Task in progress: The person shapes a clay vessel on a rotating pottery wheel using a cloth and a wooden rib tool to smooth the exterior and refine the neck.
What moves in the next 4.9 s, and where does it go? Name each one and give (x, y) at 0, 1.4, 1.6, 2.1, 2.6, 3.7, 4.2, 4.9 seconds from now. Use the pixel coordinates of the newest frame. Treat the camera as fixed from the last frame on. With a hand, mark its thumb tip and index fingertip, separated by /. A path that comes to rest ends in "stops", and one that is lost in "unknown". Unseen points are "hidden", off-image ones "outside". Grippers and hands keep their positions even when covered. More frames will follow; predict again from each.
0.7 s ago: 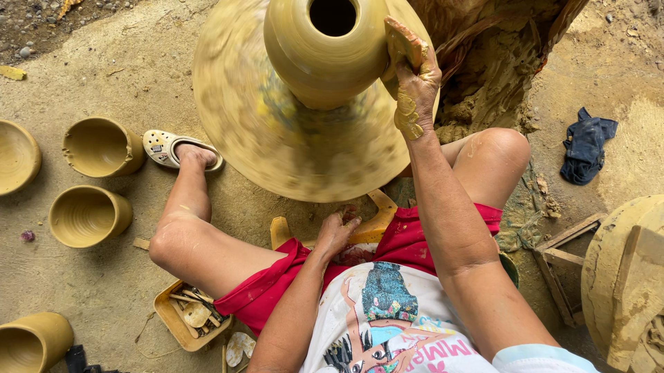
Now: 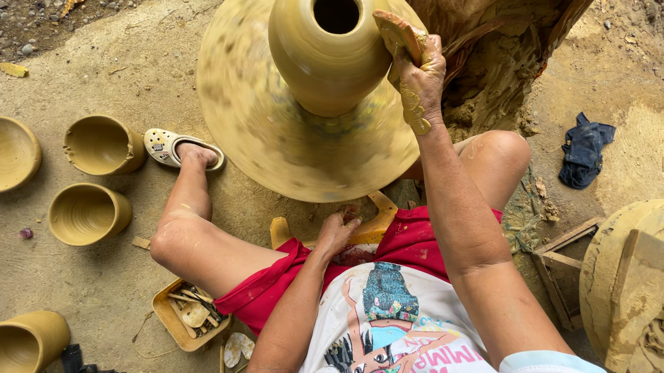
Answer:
clay-covered wooden rib tool: (398, 37) (391, 14) (392, 12) (389, 11) (381, 11) (365, 3) (356, 5) (593, 118)
right hand: (397, 48)/(399, 32) (392, 33)/(393, 10) (394, 32)/(394, 10) (393, 29)/(392, 8) (386, 30)/(385, 12) (372, 26)/outside (364, 23)/outside (559, 136)/(574, 116)

